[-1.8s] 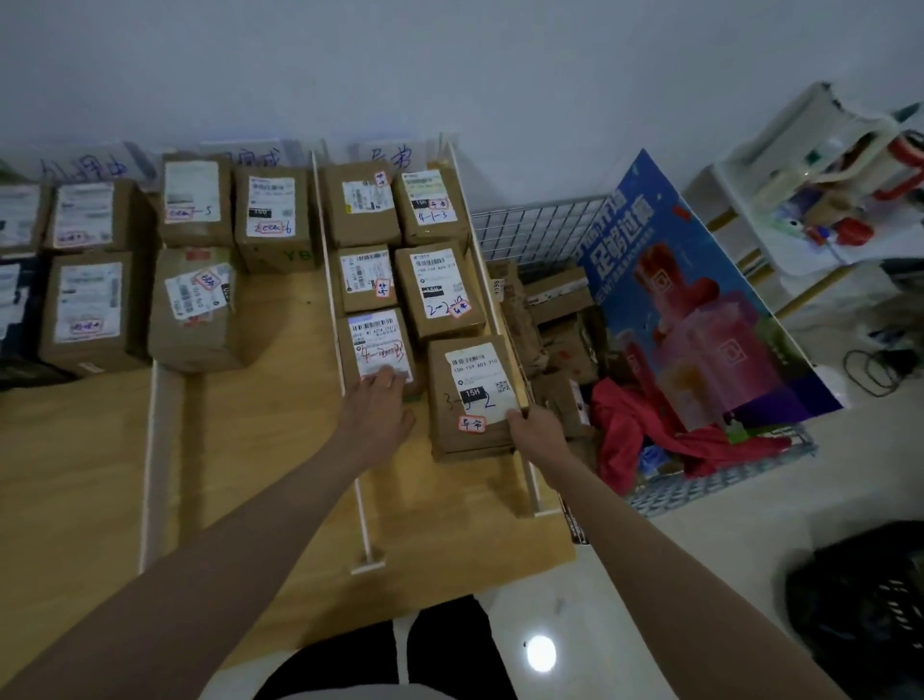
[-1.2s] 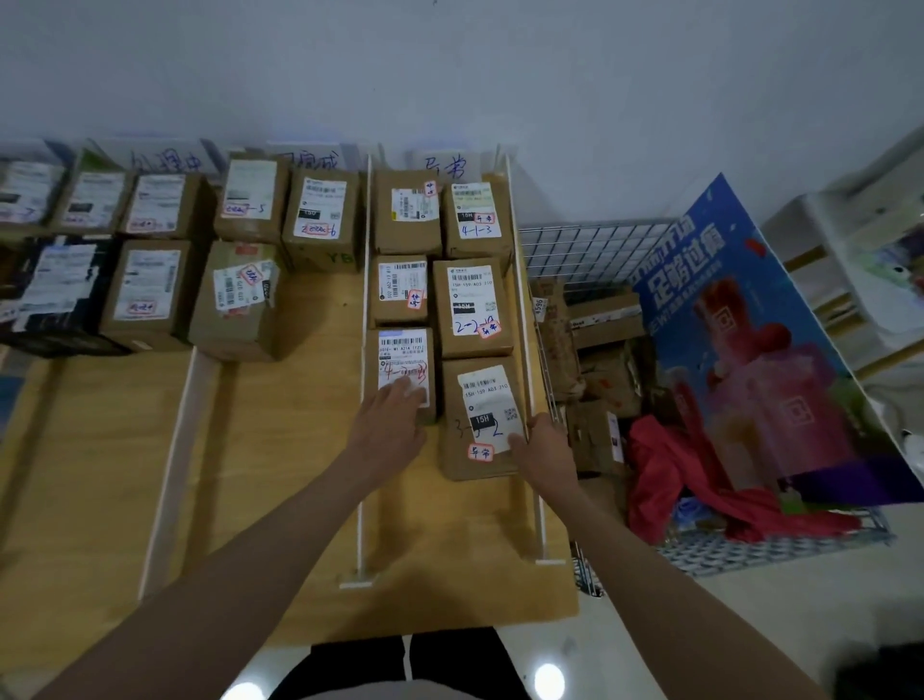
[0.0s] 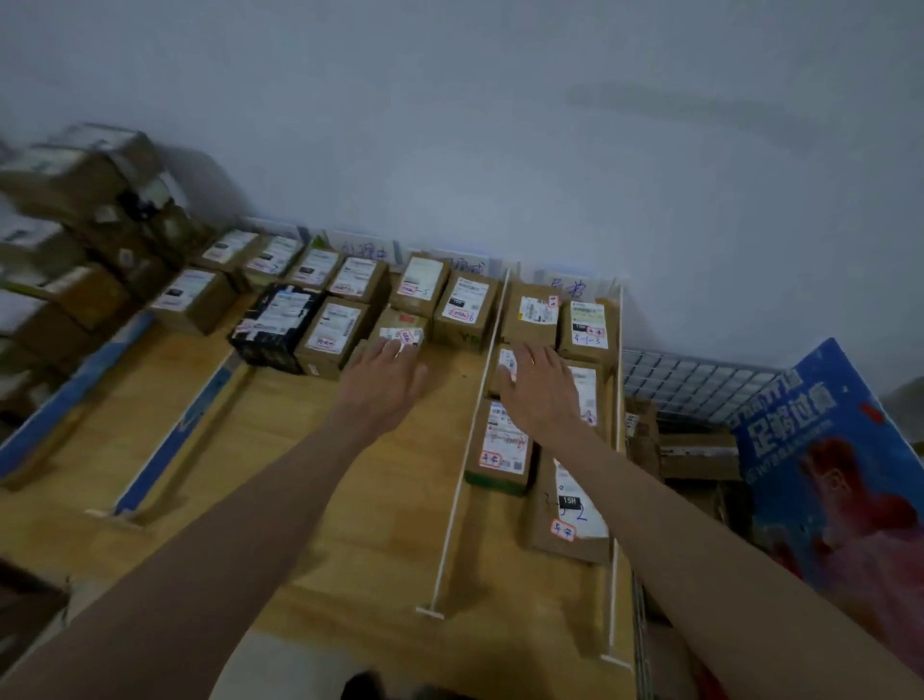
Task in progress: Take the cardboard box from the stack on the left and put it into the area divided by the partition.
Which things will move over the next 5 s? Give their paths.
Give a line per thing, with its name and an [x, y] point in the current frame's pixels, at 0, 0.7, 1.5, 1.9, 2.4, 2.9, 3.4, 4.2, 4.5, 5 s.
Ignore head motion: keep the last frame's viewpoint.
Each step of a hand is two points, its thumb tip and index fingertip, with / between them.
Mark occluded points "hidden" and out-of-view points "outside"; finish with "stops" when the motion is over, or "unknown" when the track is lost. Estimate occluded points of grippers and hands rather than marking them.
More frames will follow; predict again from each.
cardboard box with pale yellow label: [58, 180] [58, 180] [58, 180] [58, 180] [58, 180] [51, 173] outside [55, 173] [135, 244] [248, 346]
left hand: [420, 366]/[409, 347] [10, 378]/[11, 360] outside outside outside outside outside outside/[7, 148] [36, 220]/[69, 226] [154, 335]/[179, 323]
right hand: [505, 364]/[516, 343] [137, 339]/[175, 313] outside/[37, 241] [11, 215]/[49, 216] [14, 165]/[51, 172] [50, 167]/[72, 175] outside/[24, 125] [50, 168]/[66, 193] [119, 242]/[148, 270] [243, 361]/[256, 382]

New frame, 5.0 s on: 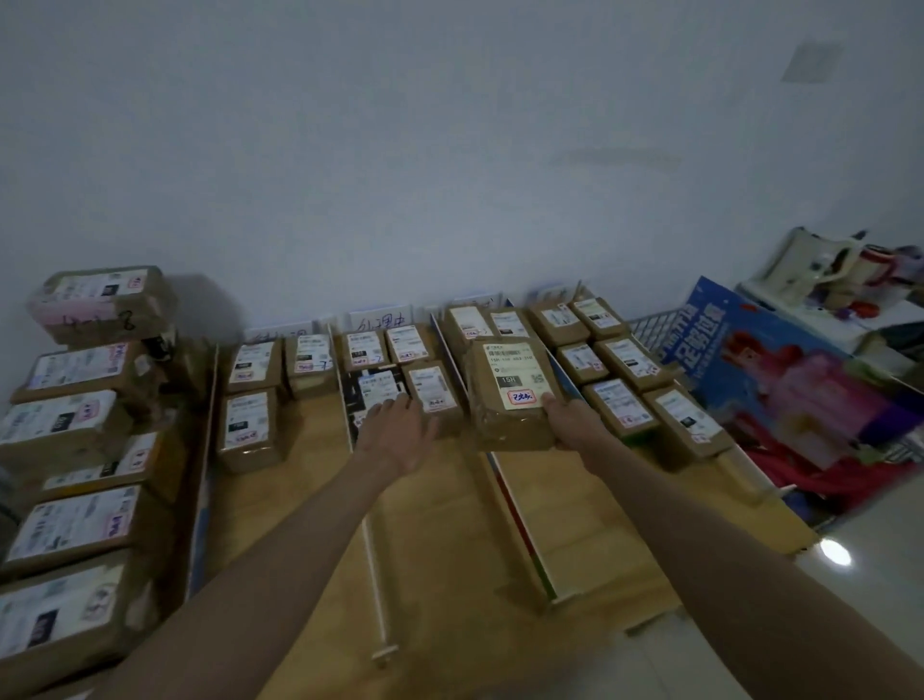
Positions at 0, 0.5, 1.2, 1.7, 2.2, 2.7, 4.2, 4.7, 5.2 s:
cardboard box with pale yellow label: [513, 390] [589, 406] [560, 376] [539, 379] stops
small cardboard box with white 070 label: [61, 430] [61, 430] [61, 430] [61, 430] [61, 430] [61, 430] [61, 430] [61, 430] [80, 433]
left hand: [437, 415]/[418, 406] [525, 419]/[502, 416] [522, 384]/[507, 380] [521, 388]/[507, 385] [523, 391]/[510, 387] [509, 344]/[488, 342] [56, 522]/[31, 508] outside [25, 431]/[11, 445]
right hand: [545, 392]/[541, 412] [624, 405]/[624, 423] [586, 371]/[587, 389] [560, 371]/[569, 383] [558, 378]/[565, 382] [556, 329]/[549, 317] [198, 444]/[216, 419] [111, 409]/[141, 408] [90, 405]/[109, 424]

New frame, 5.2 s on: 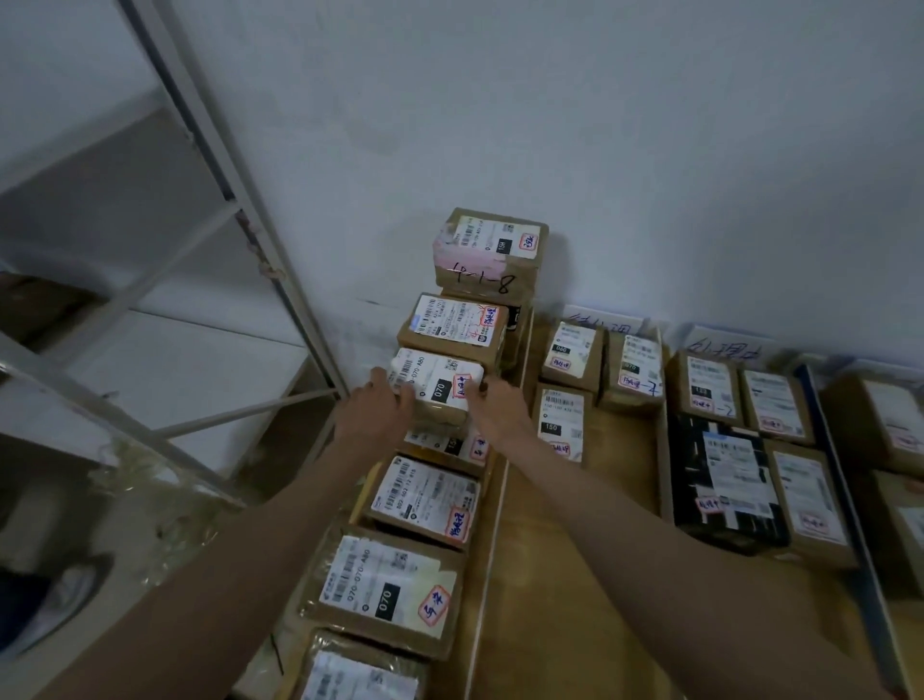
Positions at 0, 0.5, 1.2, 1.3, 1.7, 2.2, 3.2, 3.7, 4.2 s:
small cardboard box with white 070 label: [435, 387] [431, 407] [557, 449] [597, 484] [748, 637] [837, 699] [705, 589] [713, 586] hidden
left hand: [409, 382]/[393, 386] [404, 372]/[392, 370] [487, 408]/[481, 398] [504, 435]/[492, 415] [614, 577]/[598, 514] [696, 649]/[663, 588] [635, 599]/[612, 553] [637, 600]/[613, 555] [565, 596]/[535, 549]
right hand: [465, 377]/[468, 398] [448, 397]/[461, 407] [582, 455]/[581, 473] [625, 492]/[619, 519] [789, 675]/[784, 685] outside [723, 612]/[724, 622] [748, 607]/[754, 607] [727, 590]/[735, 548]

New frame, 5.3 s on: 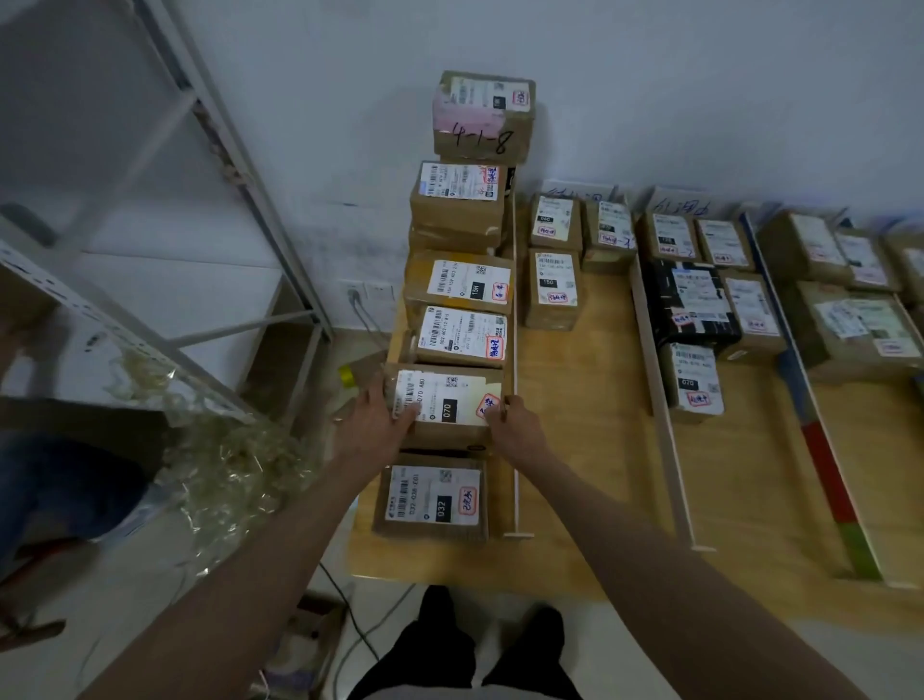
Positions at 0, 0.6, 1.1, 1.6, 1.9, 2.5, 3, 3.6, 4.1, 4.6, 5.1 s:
large cardboard box with white and yellow 070 label: [445, 404] [442, 412] [450, 395] [580, 351] [682, 381] outside outside outside outside outside outside
left hand: [417, 402]/[378, 373] [408, 396]/[390, 353] [445, 344]/[437, 306] [529, 301]/[510, 275] [599, 345]/[576, 312] outside/[903, 460] outside outside outside outside outside
right hand: [493, 404]/[501, 405] [491, 415]/[509, 385] [496, 405]/[496, 416] [616, 363]/[603, 384] [714, 399]/[700, 423] outside outside outside outside outside outside

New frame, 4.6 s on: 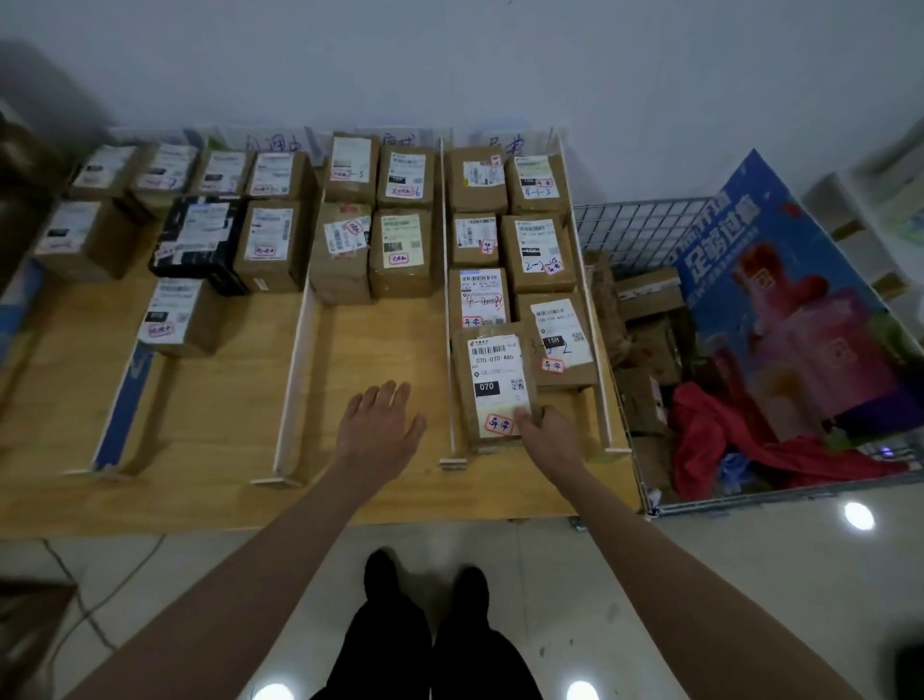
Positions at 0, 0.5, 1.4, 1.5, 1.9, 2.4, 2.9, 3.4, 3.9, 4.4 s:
left hand: [420, 411]/[403, 383] [418, 409]/[401, 383] [407, 372]/[392, 346] [388, 351]/[371, 328] [190, 351]/[165, 321] outside outside outside outside outside
right hand: [518, 409]/[527, 420] [502, 414]/[511, 428] [508, 356]/[523, 354] [495, 327]/[504, 318] [318, 297]/[331, 260] outside/[12, 327] outside outside outside outside

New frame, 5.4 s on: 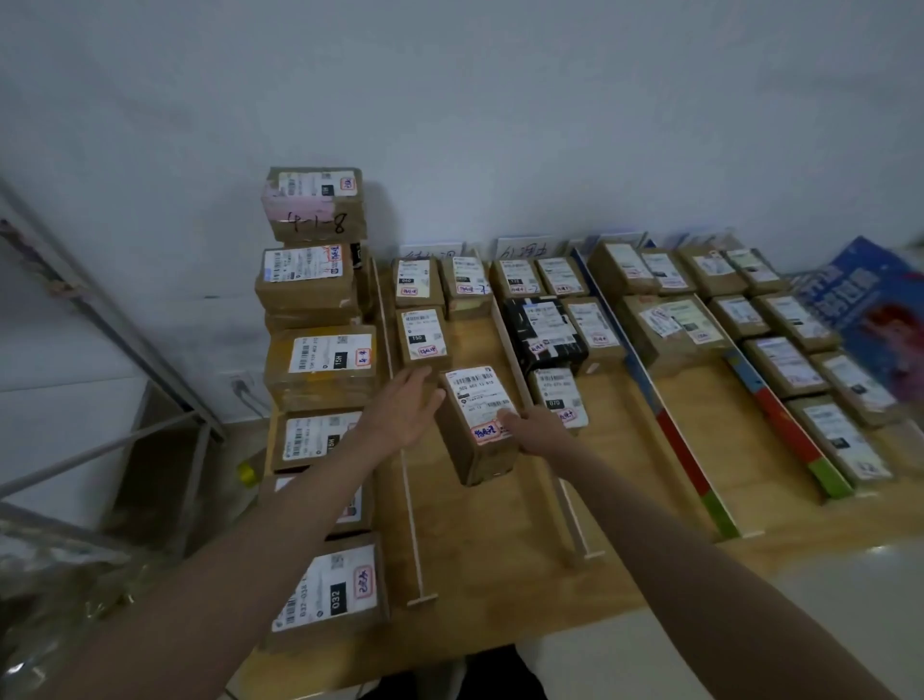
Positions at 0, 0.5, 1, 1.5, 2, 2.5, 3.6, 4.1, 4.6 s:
taped cardboard box with white label and red sticker: [478, 421] [500, 351] [479, 337] [474, 325] stops
cardboard box with blue-cornered white label: [306, 277] [306, 277] [306, 277] [306, 277] [306, 277] [306, 277] [301, 252] [330, 280] [415, 333]
left hand: [442, 387]/[429, 362] [456, 351]/[440, 352] [446, 353]/[433, 326] [452, 341]/[437, 326] [455, 286]/[436, 276] [301, 260]/[276, 250] [270, 231]/[216, 221] [325, 282]/[308, 286] [414, 339]/[392, 343]
right hand: [501, 409]/[502, 432] [517, 345]/[517, 363] [488, 331]/[493, 348] [483, 321]/[491, 330] [486, 275]/[490, 265] [385, 254]/[394, 250] [332, 260]/[345, 257] [365, 270]/[379, 291] [481, 311]/[489, 311]

